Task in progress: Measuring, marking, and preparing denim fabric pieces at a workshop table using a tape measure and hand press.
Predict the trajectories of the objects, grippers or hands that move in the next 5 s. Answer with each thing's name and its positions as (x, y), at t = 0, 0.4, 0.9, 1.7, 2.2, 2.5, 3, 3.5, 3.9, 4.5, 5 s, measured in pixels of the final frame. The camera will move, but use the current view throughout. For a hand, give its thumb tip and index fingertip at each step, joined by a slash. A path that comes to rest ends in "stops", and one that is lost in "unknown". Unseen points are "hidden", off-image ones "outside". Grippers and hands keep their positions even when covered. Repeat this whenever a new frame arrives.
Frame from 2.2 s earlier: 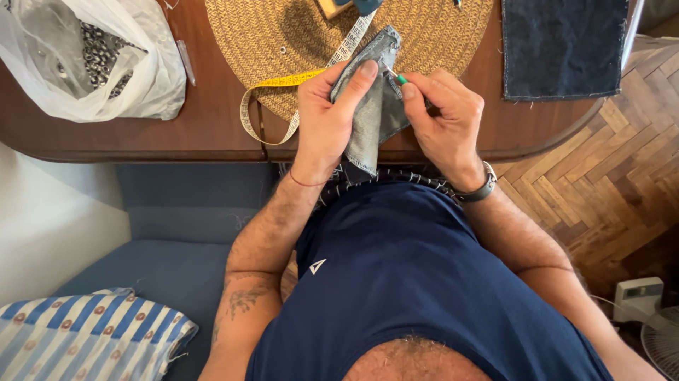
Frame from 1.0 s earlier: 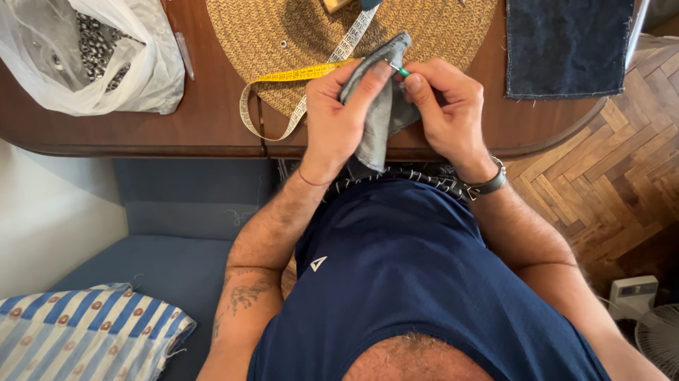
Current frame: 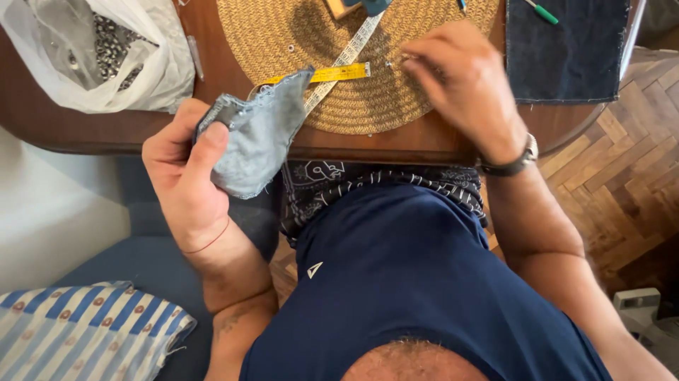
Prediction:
denim piece with pale gray reverse side: (258, 132) (322, 139) (382, 143) (390, 147) (386, 137) (395, 136) (389, 137) (386, 139) (388, 141) (392, 135) (393, 66)
small metal eyelet: (403, 57) (394, 65) hidden hidden hidden hidden hidden (388, 111) (393, 110) (397, 92) hidden
left hand: (225, 127)/(231, 135) (317, 125)/(317, 148) (385, 130)/(370, 123) (385, 131)/(380, 125) (387, 130)/(383, 124) (392, 122)/(381, 116) (390, 115)/(383, 105) (388, 116)/(384, 106) (389, 119)/(384, 111) (391, 95)/(386, 91) outside
right hand: (408, 61)/(406, 47) (391, 65)/(394, 61) (392, 114)/(386, 113) (404, 117)/(402, 122) (394, 119)/(403, 118) (396, 107)/(398, 111) (383, 108)/(396, 107) (387, 117)/(397, 106) (395, 102)/(393, 101) (404, 85)/(396, 87) outside

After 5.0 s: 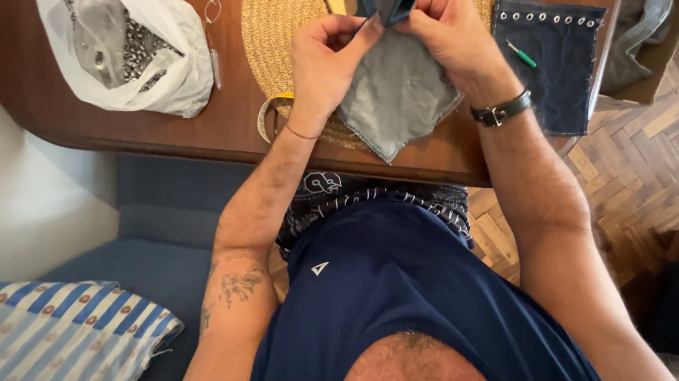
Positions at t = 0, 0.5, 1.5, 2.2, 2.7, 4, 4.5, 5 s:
denim piece with pale gray reverse side: (397, 90) (394, 89) (401, 93) (388, 91) (388, 91) (386, 94) (419, 136) (422, 133)
hand press with blue-grip lever: (384, 8) (384, 8) outside (363, 30) outside (387, 16) stops
left hand: (382, 23)/(377, 25) (369, 24)/(358, 9) (392, 37)/(378, 26) outside outside (360, 84)/(348, 67) (404, 137)/(401, 121) (393, 137)/(395, 118)
right hand: (388, 17)/(394, 23) (386, 11)/(399, 8) outside outside/(595, 143) (612, 267)/(506, 209) (411, 56)/(414, 52) (464, 119)/(469, 111) (490, 107)/(488, 99)

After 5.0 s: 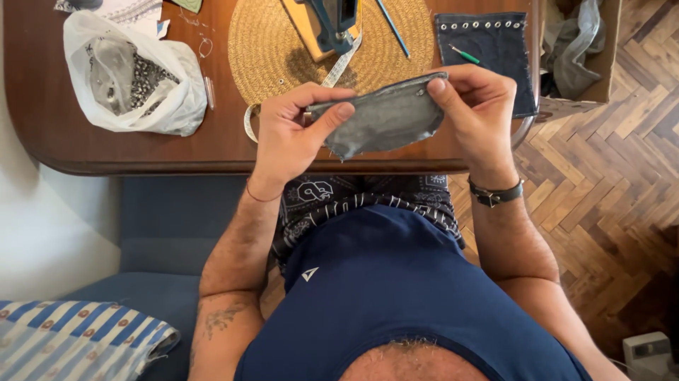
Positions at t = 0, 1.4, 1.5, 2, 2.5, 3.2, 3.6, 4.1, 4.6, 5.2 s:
denim piece with pale gray reverse side: (384, 117) (435, 139) (433, 139) (409, 172) (387, 139) (398, 127) (397, 129) (391, 131) (386, 134) (374, 137)
green-handled seam ripper: (466, 55) (466, 55) (466, 55) (466, 55) (466, 55) (466, 55) (466, 55) (466, 55) (454, 57) (435, 62)
small metal eyelet: hidden (420, 87) (420, 86) (385, 102) (358, 113) (363, 107) hidden hidden hidden hidden
left hand: (352, 110)/(353, 96) (390, 131)/(367, 137) (381, 128)/(367, 139) (388, 124)/(382, 121) (349, 96)/(349, 112) (356, 104)/(364, 112) (359, 107)/(363, 111) (353, 106)/(358, 114) (351, 117)/(354, 112) (345, 116)/(346, 117)
right hand: (430, 82)/(429, 78) (453, 53)/(380, 39) (459, 51)/(370, 38) (450, 81)/(356, 107) (419, 119)/(407, 86) (416, 76)/(422, 88) (418, 70)/(421, 81) (481, 39)/(480, 36) (464, 43)/(477, 52) (435, 62)/(436, 58)

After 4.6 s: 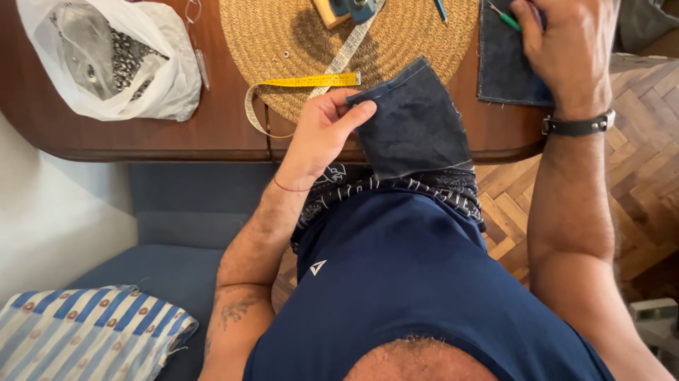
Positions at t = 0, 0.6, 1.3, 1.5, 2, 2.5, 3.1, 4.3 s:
denim piece with pale gray reverse side: (412, 123) (397, 124) (385, 130) stops
green-handled seam ripper: (507, 18) (485, 43) (399, 93) stops
left hand: (372, 107)/(376, 100) (364, 105)/(365, 105) (369, 116)/(376, 107) (367, 116)/(376, 108) (368, 118)/(373, 115) (372, 118)/(376, 116) (373, 117)/(378, 113) (376, 116)/(379, 112)
right hand: outside/(539, 12) (485, 43)/(488, 37) (416, 79)/(409, 87) (409, 84)/(403, 92) (405, 81)/(399, 95) (408, 77)/(397, 96) stops

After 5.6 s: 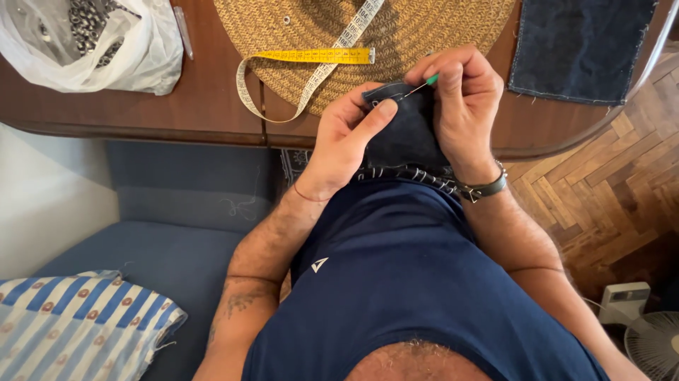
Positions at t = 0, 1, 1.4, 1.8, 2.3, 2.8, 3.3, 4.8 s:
denim piece with pale gray reverse side: (404, 128) (403, 129) (402, 129) (403, 130) (406, 132) (429, 119) (415, 138) (406, 123)
green-handled seam ripper: (429, 81) (426, 84) (426, 84) (426, 85) (414, 94) outside (572, 14) (572, 14)
left hand: (389, 104)/(398, 98) (388, 107)/(396, 100) (388, 107)/(395, 101) (390, 107)/(397, 98) (393, 106)/(398, 97) (388, 106)/(393, 99) (401, 128)/(404, 111) (381, 89)/(385, 82)
right hand: (450, 63)/(430, 78) (445, 67)/(426, 81) (445, 67)/(426, 82) (445, 66)/(423, 84) (426, 76)/(411, 90) outside (407, 153)/(401, 71) (405, 68)/(393, 67)

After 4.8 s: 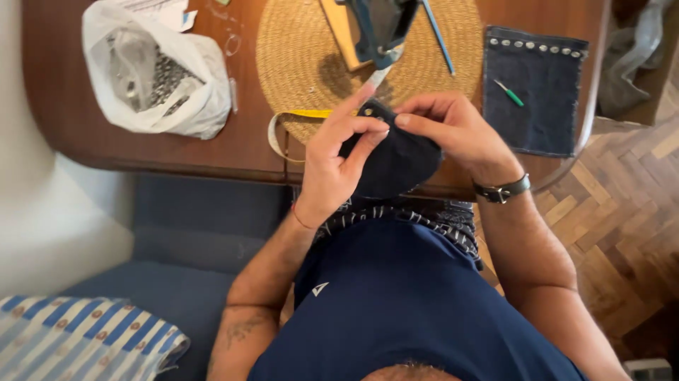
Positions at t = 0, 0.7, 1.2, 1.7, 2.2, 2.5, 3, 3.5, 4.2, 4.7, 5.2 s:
denim piece with pale gray reverse side: (398, 157) (387, 163) (385, 179) (392, 203) (398, 200) (398, 196) (398, 198) (387, 194) (382, 182) (402, 163) (397, 169)
small metal eyelet: (383, 125) hidden hidden (402, 224) (403, 232) (403, 224) hidden hidden (403, 224) hidden hidden
left hand: (379, 130)/(382, 126) (383, 140)/(359, 125) (377, 165)/(384, 159) (366, 230)/(406, 241) (394, 230)/(401, 242) (400, 231)/(400, 238) (393, 240)/(401, 243) (372, 253)/(403, 245) (374, 265)/(395, 254) (401, 208)/(402, 199) (401, 209)/(403, 204)
right hand: (396, 120)/(388, 121) (385, 133)/(380, 127) (390, 164)/(388, 161) (419, 227)/(414, 224) (426, 235)/(414, 229) (417, 228)/(416, 232) (410, 248)/(411, 230) (414, 226)/(402, 212) (425, 235)/(412, 217) (426, 207)/(426, 201) (431, 212)/(420, 196)

